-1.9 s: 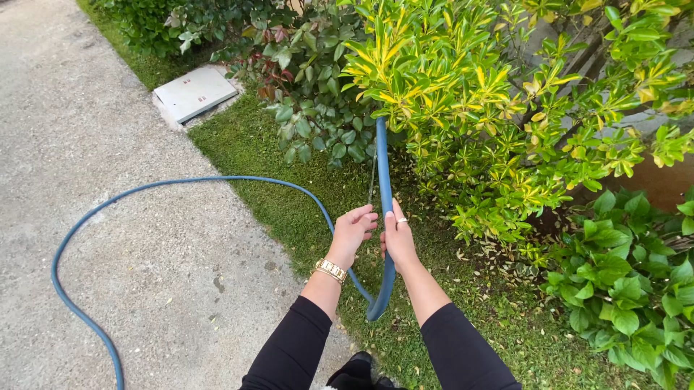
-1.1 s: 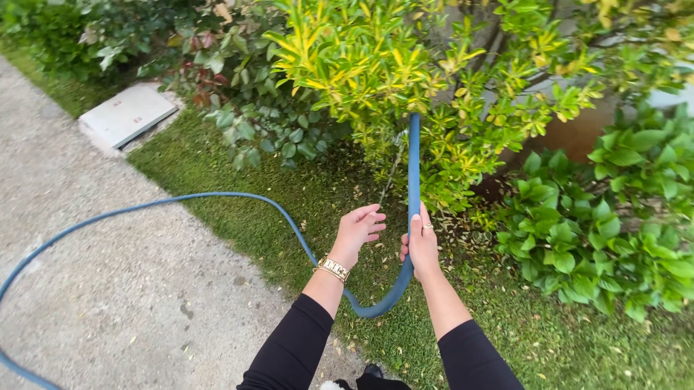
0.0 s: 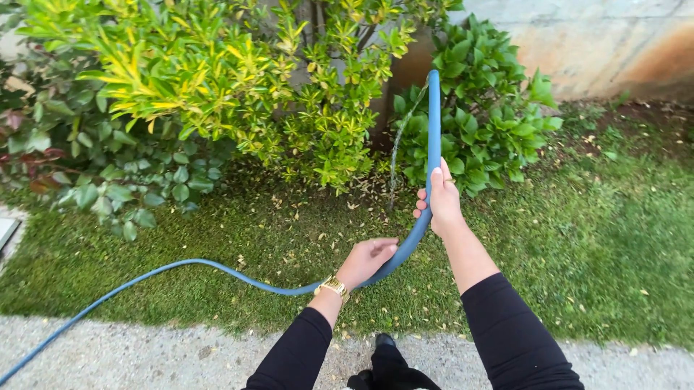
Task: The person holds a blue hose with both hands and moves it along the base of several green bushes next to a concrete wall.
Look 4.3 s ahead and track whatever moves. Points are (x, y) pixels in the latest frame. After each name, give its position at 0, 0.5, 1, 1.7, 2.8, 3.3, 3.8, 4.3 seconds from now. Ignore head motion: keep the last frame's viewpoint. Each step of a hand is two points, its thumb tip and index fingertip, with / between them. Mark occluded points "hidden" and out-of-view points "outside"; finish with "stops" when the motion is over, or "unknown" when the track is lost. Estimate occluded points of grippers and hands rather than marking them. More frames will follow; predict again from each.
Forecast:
blue garden hose: (433, 173) (486, 178) (584, 160) (562, 156) (480, 125) (450, 120) (434, 130) (430, 130)
left hand: (393, 250)/(398, 242) (406, 267)/(408, 246) (452, 257)/(454, 242) (526, 204)/(520, 200) (485, 100)/(475, 105) (454, 111)/(449, 105) (441, 120)/(439, 112) (435, 121)/(430, 117)
right hand: (437, 170)/(439, 158) (500, 160)/(503, 150) (606, 141)/(607, 133) (574, 143)/(575, 135) (483, 126)/(485, 122) (452, 126)/(459, 115) (447, 126)/(448, 119) (438, 123)/(438, 113)

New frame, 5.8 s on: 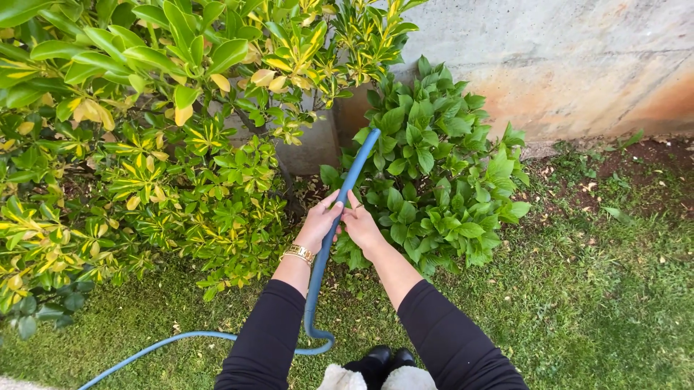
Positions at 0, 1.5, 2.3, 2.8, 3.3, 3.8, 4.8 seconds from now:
blue garden hose: (334, 219) (412, 222) (398, 211) (383, 204) (367, 202) (354, 202) (343, 215)
left hand: (340, 206)/(339, 195) (421, 212)/(422, 200) (407, 203)/(408, 190) (390, 194)/(390, 183) (373, 191)/(372, 179) (361, 191)/(360, 179) (347, 207)/(344, 196)
right hand: (343, 215)/(346, 191) (427, 221)/(435, 202) (410, 211)/(419, 190) (390, 202)/(398, 185) (373, 199)/(381, 182) (361, 198)/(371, 178) (348, 215)/(354, 192)

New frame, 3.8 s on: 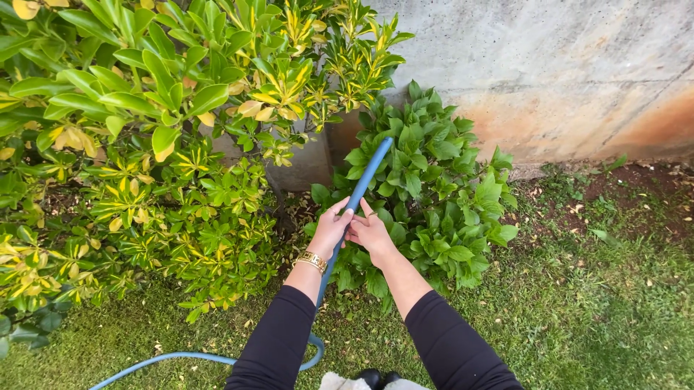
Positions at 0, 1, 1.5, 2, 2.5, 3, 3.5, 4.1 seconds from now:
blue garden hose: (344, 224) (333, 237) (335, 241) (336, 239) (333, 240) (338, 233) (336, 220) (343, 221)
left hand: (351, 213)/(350, 201) (337, 229)/(334, 217) (340, 231)/(337, 220) (341, 229)/(339, 218) (338, 230)/(336, 218) (343, 218)/(339, 205) (338, 213)/(332, 202) (332, 233)/(333, 222)
right hand: (350, 221)/(361, 200) (337, 237)/(343, 214) (342, 239)/(345, 217) (345, 236)/(348, 214) (341, 240)/(345, 218) (328, 255)/(330, 255) (335, 239)/(333, 235) (342, 231)/(339, 229)

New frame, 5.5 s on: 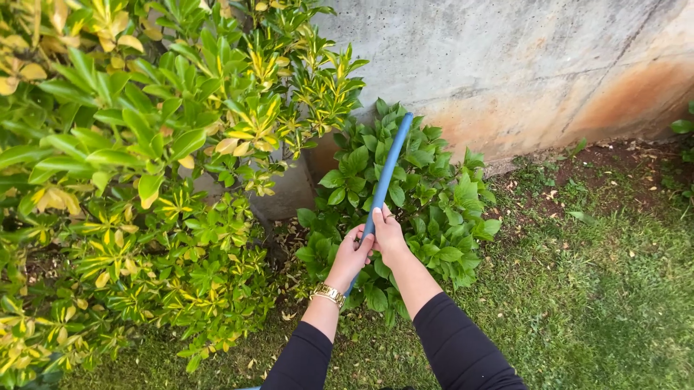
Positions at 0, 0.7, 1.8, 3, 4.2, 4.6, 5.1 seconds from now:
blue garden hose: (373, 217) (397, 217) (389, 236) (376, 271) (331, 319) (310, 326) (287, 323)
left hand: (373, 235)/(368, 230) (402, 202)/(393, 202) (397, 232)/(399, 249) (384, 268)/(377, 260) (338, 316)/(334, 303) (315, 322)/(314, 309) (291, 321)/(292, 309)
right hand: (376, 211)/(380, 204) (396, 219)/(402, 215) (385, 243)/(391, 237) (389, 279)/(397, 254) (340, 323)/(347, 292) (320, 331)/(325, 299) (296, 330)/(299, 297)

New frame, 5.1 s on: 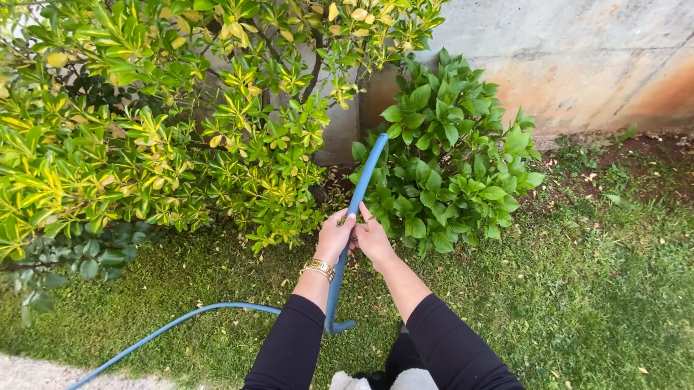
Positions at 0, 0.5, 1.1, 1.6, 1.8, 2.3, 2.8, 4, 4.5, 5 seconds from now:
blue garden hose: (348, 222) (347, 211) (346, 195) (336, 188) (331, 189) (324, 192) (330, 191) (361, 190) (375, 185) (392, 178)
left hand: (354, 217)/(352, 213) (352, 204)/(349, 202) (352, 185)/(349, 183) (341, 180)/(337, 178) (335, 181)/(332, 179) (328, 183)/(324, 182) (334, 183)/(329, 182) (368, 181)/(364, 178) (383, 180)/(379, 177) (401, 173)/(396, 169)
right hand: (356, 228)/(359, 204) (354, 216)/(358, 194) (354, 198)/(356, 179) (342, 189)/(344, 172) (338, 190)/(339, 172) (331, 193)/(331, 176) (335, 192)/(335, 175) (368, 193)/(372, 174) (381, 190)/(387, 172) (398, 182)/(404, 165)

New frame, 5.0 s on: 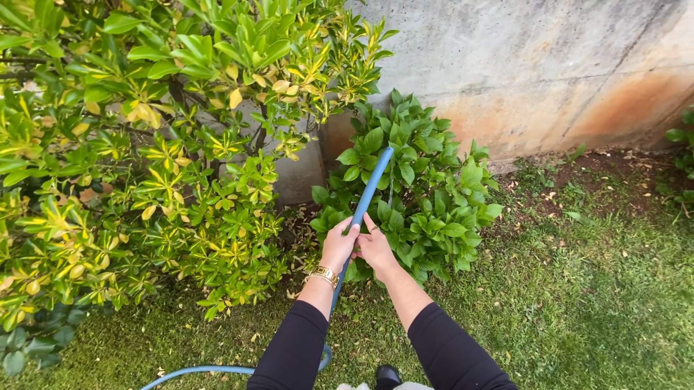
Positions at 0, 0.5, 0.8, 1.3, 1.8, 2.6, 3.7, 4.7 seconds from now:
blue garden hose: (351, 232) (365, 220) (372, 215) (384, 207) (393, 205) (387, 225) (355, 261) (344, 281)
left hand: (359, 227)/(355, 221) (373, 217)/(370, 211) (380, 211)/(377, 206) (393, 204)/(388, 199) (401, 202)/(396, 196) (395, 222)/(391, 216) (361, 257)/(356, 249) (351, 278)/(345, 268)
right hand: (356, 237)/(363, 216) (371, 227)/(377, 207) (378, 222)/(384, 202) (391, 213)/(398, 195) (398, 210)/(406, 193) (393, 231)/(401, 213) (361, 265)/(367, 242) (344, 310)/(356, 292)

